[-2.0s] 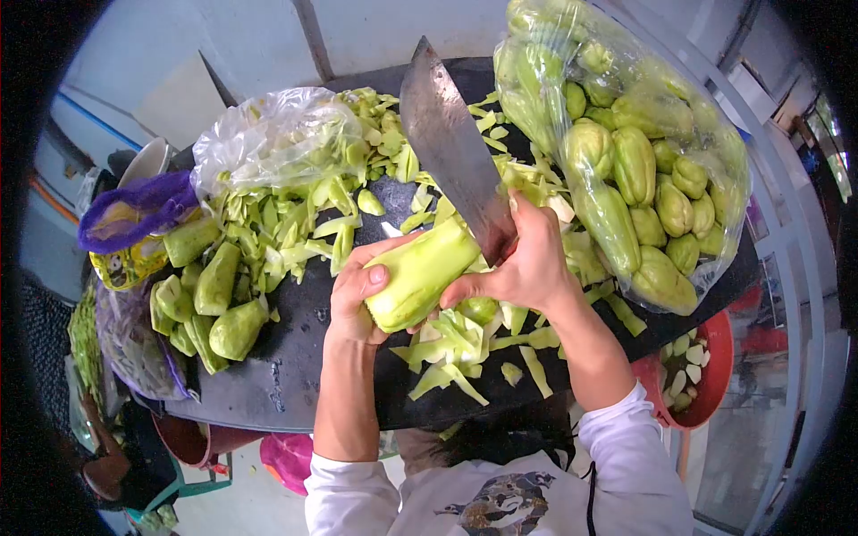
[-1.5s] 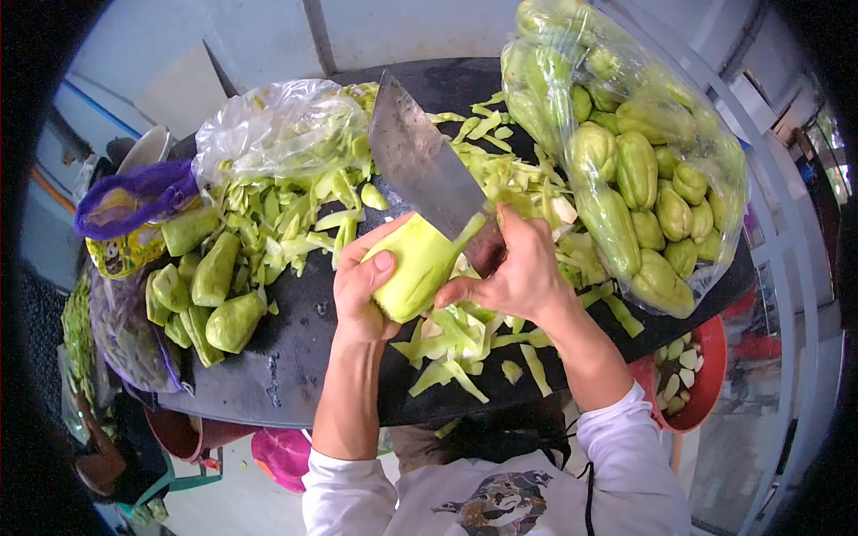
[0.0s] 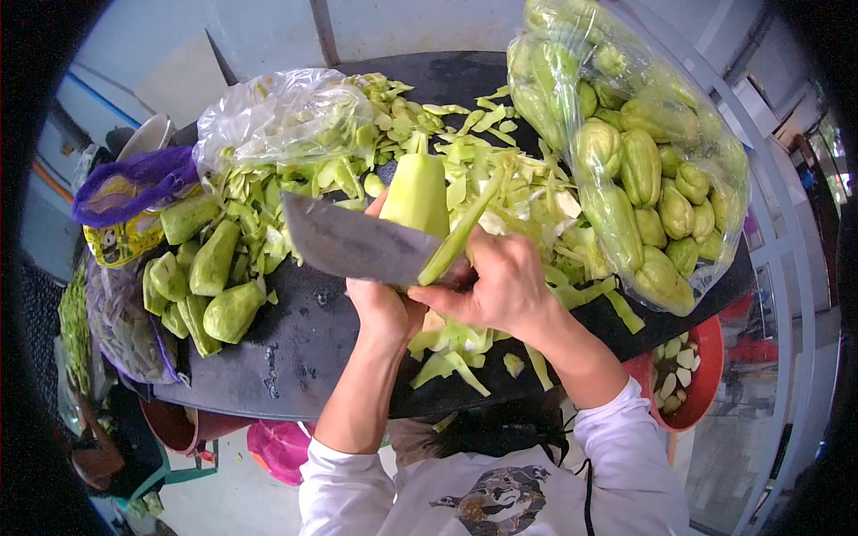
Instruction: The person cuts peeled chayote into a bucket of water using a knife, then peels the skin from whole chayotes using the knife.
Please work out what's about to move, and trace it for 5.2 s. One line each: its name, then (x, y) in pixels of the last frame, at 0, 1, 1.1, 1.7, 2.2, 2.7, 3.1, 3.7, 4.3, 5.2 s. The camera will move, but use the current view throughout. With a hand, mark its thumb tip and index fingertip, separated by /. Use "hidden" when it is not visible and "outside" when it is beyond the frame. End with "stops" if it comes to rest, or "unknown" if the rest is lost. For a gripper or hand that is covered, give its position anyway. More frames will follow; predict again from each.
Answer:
pale green chayote: (416, 214) (437, 258) (438, 260) (426, 257) (418, 255) (412, 259) (418, 256) (415, 262) (414, 269) (411, 228)
large knife with red handle: (373, 248) (498, 133) (495, 133) (453, 149) (435, 157) (410, 181) (404, 184) (394, 199) (392, 203) (483, 143)
left hand: (374, 233)/(393, 199) (386, 259)/(447, 219) (385, 258)/(447, 218) (378, 260)/(440, 212) (377, 258)/(423, 201) (374, 262)/(422, 203) (381, 258)/(418, 206) (370, 261)/(399, 206) (375, 248)/(391, 201) (360, 209)/(414, 189)
right hand: (410, 298)/(455, 242) (463, 273)/(486, 180) (466, 275)/(490, 194) (447, 275)/(482, 211) (431, 302)/(472, 219) (426, 310)/(463, 234) (422, 319)/(454, 217) (413, 324)/(450, 236) (415, 304)/(455, 224) (516, 174)/(500, 223)

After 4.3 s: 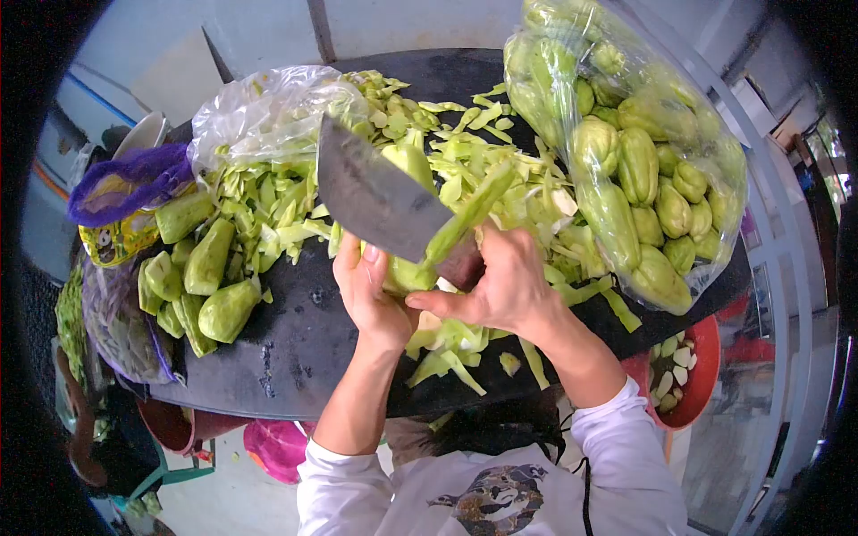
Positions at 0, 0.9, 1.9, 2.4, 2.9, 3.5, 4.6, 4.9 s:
pale green chayote: (409, 268) (406, 226) (418, 249) (413, 250) (409, 260) (428, 203) (394, 241) (405, 227)
large knife with red handle: (386, 201) (479, 140) (431, 162) (404, 186) (391, 201) (386, 206) (407, 183) (490, 131)
left hand: (370, 247)/(386, 200) (355, 208)/(409, 187) (385, 237)/(415, 198) (370, 230)/(411, 201) (362, 235)/(402, 205) (366, 226)/(391, 179) (348, 214)/(399, 187) (357, 208)/(420, 185)
right hand: (410, 304)/(450, 222) (513, 172)/(496, 222) (433, 302)/(474, 225) (421, 300)/(454, 219) (412, 318)/(446, 229) (409, 318)/(442, 224) (433, 262)/(454, 246) (480, 195)/(477, 202)

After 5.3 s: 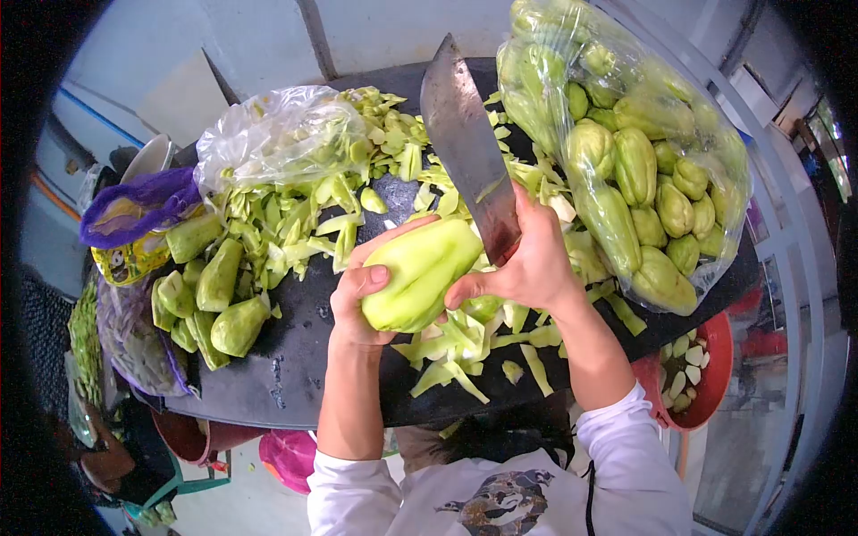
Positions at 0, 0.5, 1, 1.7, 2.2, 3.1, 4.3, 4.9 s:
pale green chayote: (420, 275) (398, 271) (398, 273) (407, 221) (399, 207) (415, 260) (406, 275) (407, 273)
large knife with red handle: (471, 147) (405, 188) (384, 215) (372, 242) (374, 232) (468, 143) (427, 172) (434, 162)
left hand: (380, 268)/(428, 218) (365, 268)/(402, 212) (356, 264)/(394, 220) (353, 253)/(379, 207) (357, 257)/(375, 231) (376, 254)/(417, 209) (370, 271)/(416, 216) (370, 267)/(413, 213)
right hand: (448, 299)/(471, 190) (422, 325)/(462, 235) (414, 334)/(453, 253) (405, 328)/(457, 254) (405, 326)/(460, 236) (448, 292)/(482, 213) (433, 313)/(469, 232) (431, 320)/(477, 216)

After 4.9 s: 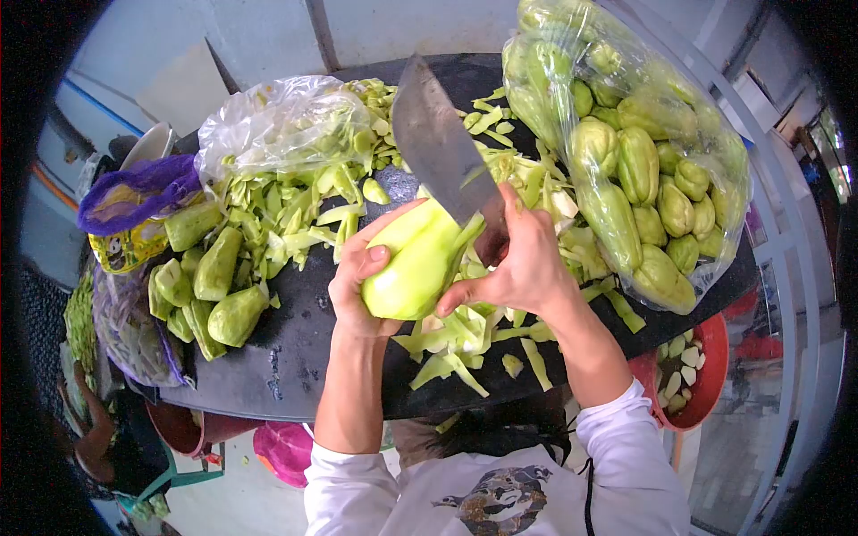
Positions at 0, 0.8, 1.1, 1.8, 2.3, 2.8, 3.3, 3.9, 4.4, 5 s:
pale green chayote: (413, 261) (404, 263) (403, 265) (396, 199) (395, 230) (424, 252) (423, 258) (413, 254) (406, 254) (401, 242)
large knife with red handle: (442, 151) (405, 184) (389, 208) (376, 225) (441, 158) (477, 137) (464, 145) (427, 165) (395, 193) (424, 165)
left hand: (376, 254)/(419, 202) (374, 252)/(412, 206) (360, 248)/(391, 217) (347, 251)/(371, 223) (341, 225)/(394, 200) (378, 244)/(423, 199) (375, 248)/(425, 205) (376, 247)/(413, 202) (360, 237)/(392, 202) (358, 223)/(397, 202)
right hand: (436, 310)/(483, 207) (421, 326)/(461, 213) (411, 319)/(463, 242) (404, 311)/(462, 248) (426, 268)/(454, 216) (452, 287)/(490, 211) (448, 297)/(482, 212) (432, 311)/(464, 196) (415, 310)/(445, 220) (439, 257)/(449, 217)

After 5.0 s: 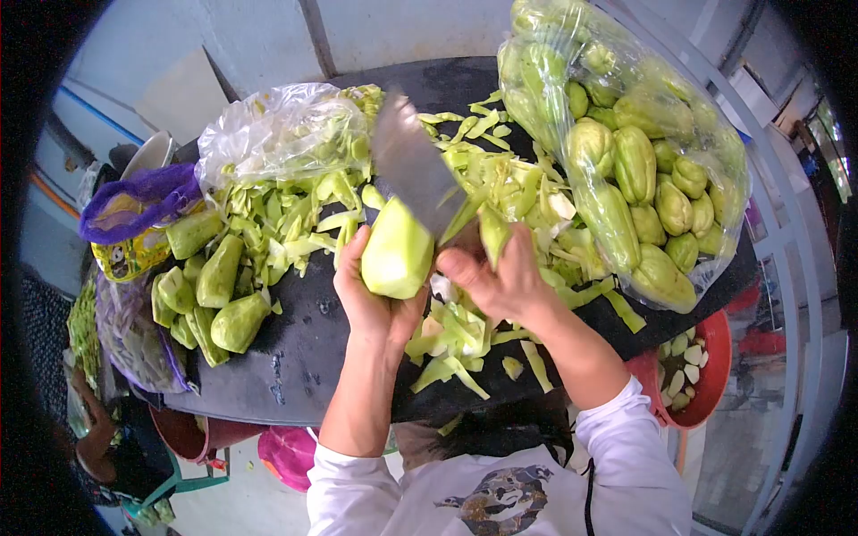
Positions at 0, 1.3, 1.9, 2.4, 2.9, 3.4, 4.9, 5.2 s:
pale green chayote: (398, 248) (420, 266) (412, 268) (415, 225) (377, 231) (362, 221) (358, 246) (377, 231)
large knife with red handle: (418, 172) (443, 164) (411, 184) (371, 259) (467, 157) (472, 139) (368, 238) (354, 276)
left hand: (355, 230)/(394, 208) (389, 274)/(429, 213) (387, 269)/(419, 218) (358, 257)/(391, 212) (330, 223)/(399, 195) (319, 219)/(383, 184) (306, 245)/(357, 219) (337, 235)/(381, 221)
right hand: (435, 262)/(445, 222) (439, 297)/(472, 218) (425, 323)/(468, 235) (406, 311)/(453, 258) (504, 184)/(499, 234) (474, 229)/(484, 194) (438, 243)/(454, 237) (430, 259)/(450, 255)

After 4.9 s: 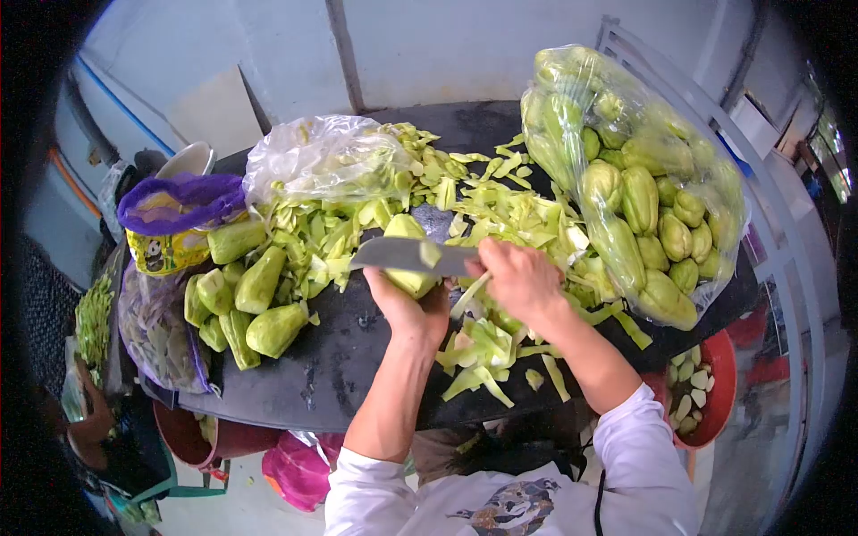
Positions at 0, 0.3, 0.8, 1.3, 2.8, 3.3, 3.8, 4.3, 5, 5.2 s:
pale green chayote: (409, 261) (427, 249) (433, 244) (438, 265) (437, 254) (433, 249) (437, 248) (445, 263) (440, 245) (439, 252)
large knife with red handle: (416, 256) (405, 286) (415, 278) (433, 242) (487, 197) (413, 306) (417, 294) (452, 221) (425, 289) (415, 316)
left hand: (364, 256)/(408, 239) (393, 249)/(429, 242) (391, 252)/(428, 242) (401, 252)/(444, 240) (396, 242)/(459, 228) (386, 246)/(435, 230) (395, 249)/(440, 236) stops
right hand: (475, 264)/(490, 258) (471, 275)/(489, 271) (483, 271)/(498, 267) (493, 259)/(505, 254) (533, 240)/(534, 224) (483, 281)/(498, 276) (486, 274)/(501, 269) (511, 243)/(517, 241) (495, 271)/(513, 269) (485, 289)/(503, 285)

